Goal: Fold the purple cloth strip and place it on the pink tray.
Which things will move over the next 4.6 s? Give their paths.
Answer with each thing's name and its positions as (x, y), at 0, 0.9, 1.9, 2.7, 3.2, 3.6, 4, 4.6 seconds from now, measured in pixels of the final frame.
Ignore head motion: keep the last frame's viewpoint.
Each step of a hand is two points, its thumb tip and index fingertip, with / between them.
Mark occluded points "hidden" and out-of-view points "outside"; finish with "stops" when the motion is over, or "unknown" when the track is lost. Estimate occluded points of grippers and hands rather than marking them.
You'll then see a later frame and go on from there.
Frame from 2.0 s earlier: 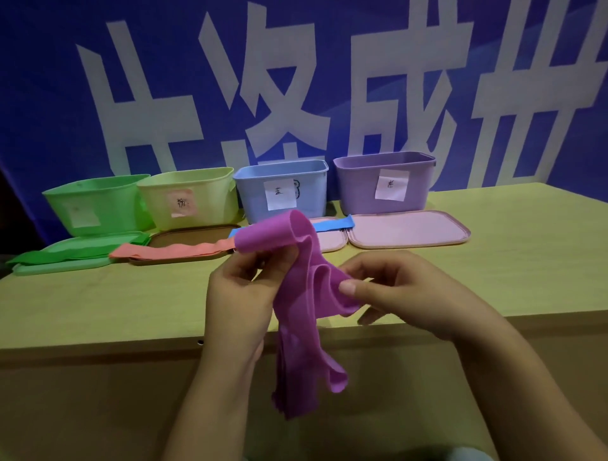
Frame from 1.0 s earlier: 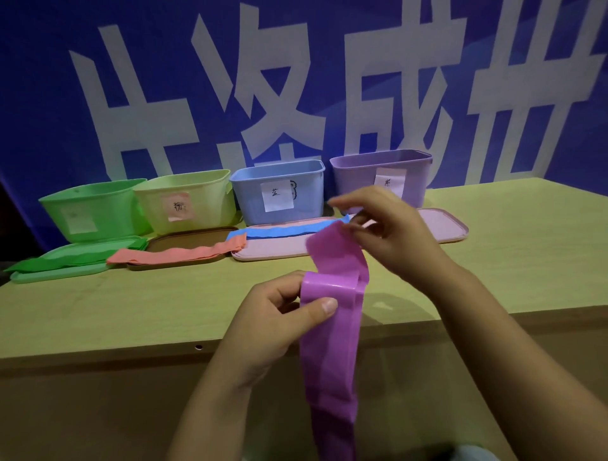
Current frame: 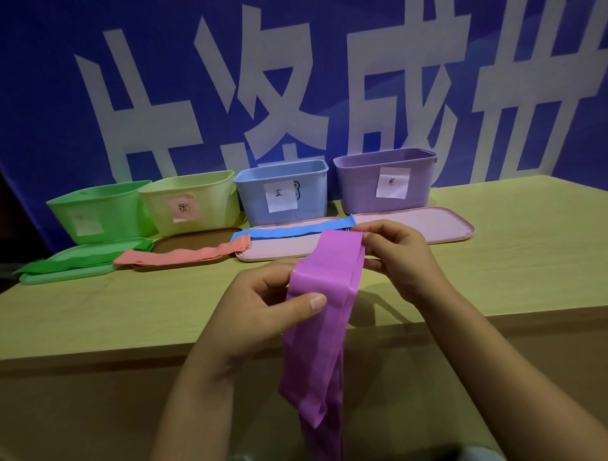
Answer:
purple cloth strip: (319, 328) (326, 309) (348, 353) (356, 357) (349, 346) (339, 362) (345, 336) (357, 289)
left hand: (324, 303)/(335, 283) (328, 326)/(311, 338) (309, 266)/(331, 252) (312, 275)/(335, 261) (325, 281)/(339, 259) (316, 271)/(331, 254) (342, 242)/(344, 219) (326, 141)/(324, 129)
right hand: (360, 233)/(350, 231) (383, 200)/(362, 200) (330, 280)/(337, 247) (339, 273)/(353, 266) (338, 276)/(347, 274) (336, 268)/(363, 237) (335, 287)/(380, 241) (383, 293)/(366, 276)

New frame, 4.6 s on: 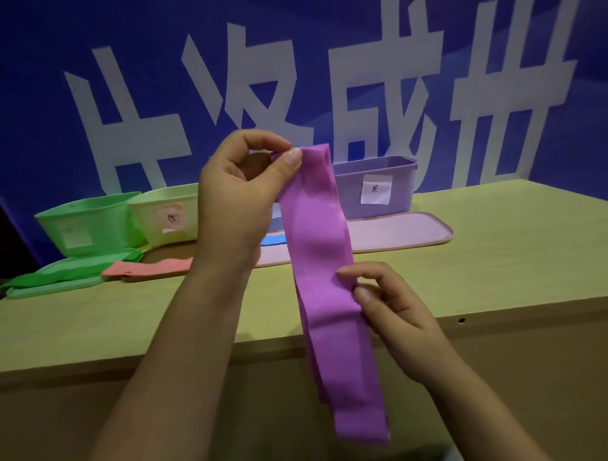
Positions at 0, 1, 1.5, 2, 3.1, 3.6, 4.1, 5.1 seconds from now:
purple cloth strip: (328, 290) (325, 281) (320, 269) (312, 270) (296, 267) (294, 261) (275, 246) (277, 223)
left hand: (297, 154)/(293, 143) (292, 142)/(287, 134) (277, 163)/(274, 157) (278, 162)/(275, 155) (253, 152)/(248, 145) (257, 156)/(253, 149) (223, 131)/(216, 124) (232, 82)/(227, 73)
right hand: (353, 293)/(336, 277) (332, 312)/(335, 300) (350, 295)/(347, 293) (337, 316)/(341, 309) (331, 338)/(337, 339) (332, 343)/(340, 344) (325, 347)/(327, 339) (311, 344)/(325, 339)

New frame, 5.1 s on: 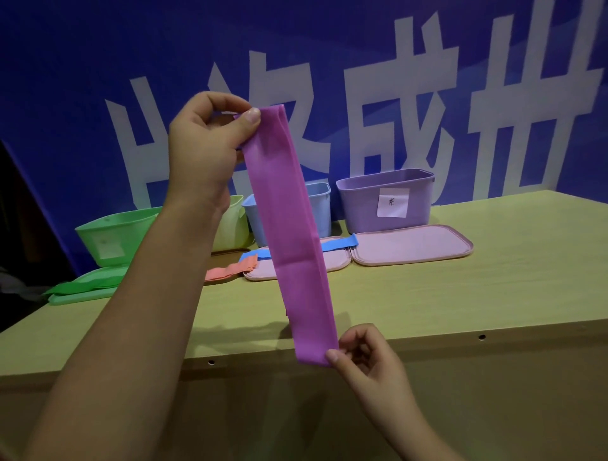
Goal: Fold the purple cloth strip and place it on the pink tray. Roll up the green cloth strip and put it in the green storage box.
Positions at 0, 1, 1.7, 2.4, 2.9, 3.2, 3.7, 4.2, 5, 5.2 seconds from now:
purple cloth strip: (293, 238) (319, 241) (380, 163) (411, 141) (416, 194) (443, 209) (451, 222) (442, 224) (418, 221) (418, 221)
left hand: (253, 111)/(249, 103) (276, 101)/(274, 93) (277, 56)/(272, 45) (253, 84)/(247, 73) (306, 202)/(303, 197) (357, 230)/(358, 217) (381, 235)/(379, 227) (387, 231)/(385, 230) (138, 288)/(132, 279) (114, 289)/(111, 285)
right hand: (326, 355)/(339, 351) (325, 353)/(317, 347) (358, 318)/(352, 309) (359, 282)/(376, 273) (472, 217)/(489, 203) (503, 210)/(527, 192) (502, 218)/(530, 194) (492, 206)/(512, 189) (188, 266)/(193, 245) (173, 278)/(176, 265)

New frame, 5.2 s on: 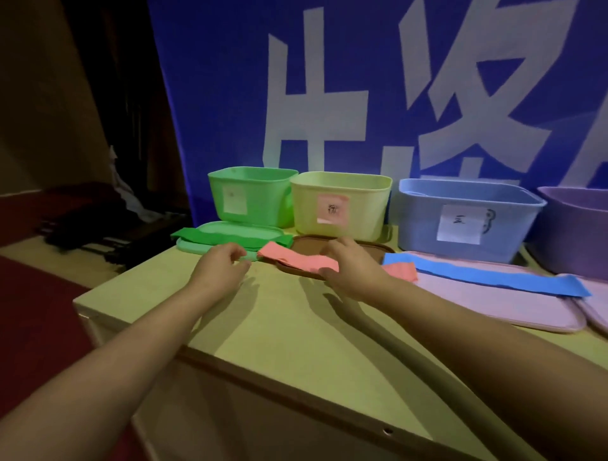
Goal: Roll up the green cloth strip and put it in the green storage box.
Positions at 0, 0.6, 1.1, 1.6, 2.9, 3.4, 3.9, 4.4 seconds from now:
green cloth strip: (233, 240) (233, 240) (199, 233) (222, 209) outside outside outside outside
left hand: (250, 258)/(246, 252) (299, 244)/(283, 237) (277, 225)/(278, 230) (213, 155)/(236, 166) outside unknown
right hand: (320, 267)/(321, 250) (299, 253)/(293, 246) (303, 254)/(294, 243) (289, 239)/(293, 242) outside unknown

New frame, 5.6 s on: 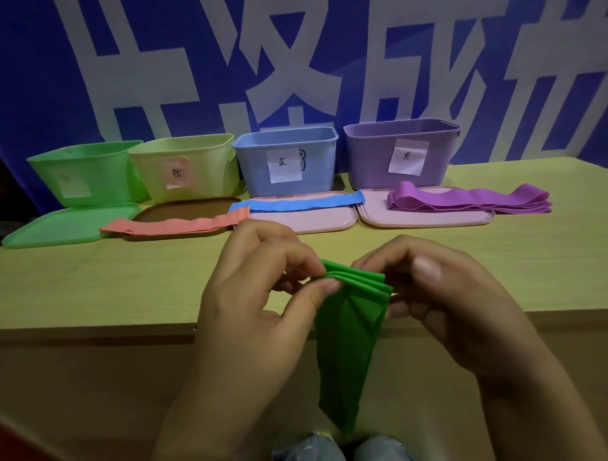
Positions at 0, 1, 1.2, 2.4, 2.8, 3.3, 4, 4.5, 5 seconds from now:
green cloth strip: (349, 340) (365, 353) (368, 368) (364, 371) (370, 379) (363, 383) (349, 373) (354, 366) (356, 376)
left hand: (337, 277)/(326, 270) (352, 304)/(345, 293) (356, 306)/(348, 292) (361, 310)/(355, 292) (366, 319)/(358, 302) (363, 319)/(354, 305) (345, 305)/(351, 271) (349, 298)/(358, 274) (341, 303)/(353, 259)
right hand: (402, 272)/(360, 278) (382, 289)/(373, 270) (391, 307)/(370, 295) (391, 302)/(375, 290) (387, 317)/(366, 312) (389, 322)/(366, 314) (375, 319)/(362, 289) (367, 294)/(363, 262) (382, 295)/(365, 273)

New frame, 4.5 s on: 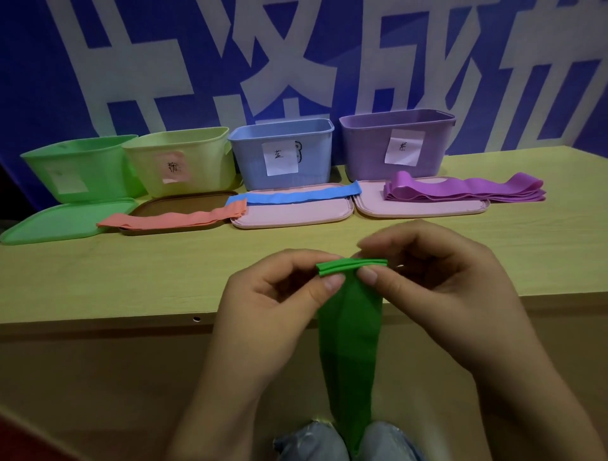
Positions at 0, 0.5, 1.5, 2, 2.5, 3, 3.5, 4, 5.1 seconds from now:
green cloth strip: (350, 347) (351, 356) (338, 352) (350, 351) (338, 359) (338, 331) (350, 342) (355, 342) (337, 323)
left hand: (344, 282)/(353, 258) (337, 287)/(347, 243) (327, 273)/(349, 275) (342, 272)/(351, 269) (336, 281)/(336, 235) (344, 281)/(343, 238) (352, 280)/(360, 262) (365, 276)/(372, 260) (329, 270)/(340, 239)
right hand: (362, 278)/(357, 246) (376, 278)/(359, 257) (369, 265)/(355, 264) (365, 273)/(351, 272) (349, 281)/(333, 262) (358, 252)/(344, 237) (363, 247)/(361, 240) (371, 249)/(362, 249) (371, 239)/(342, 217)

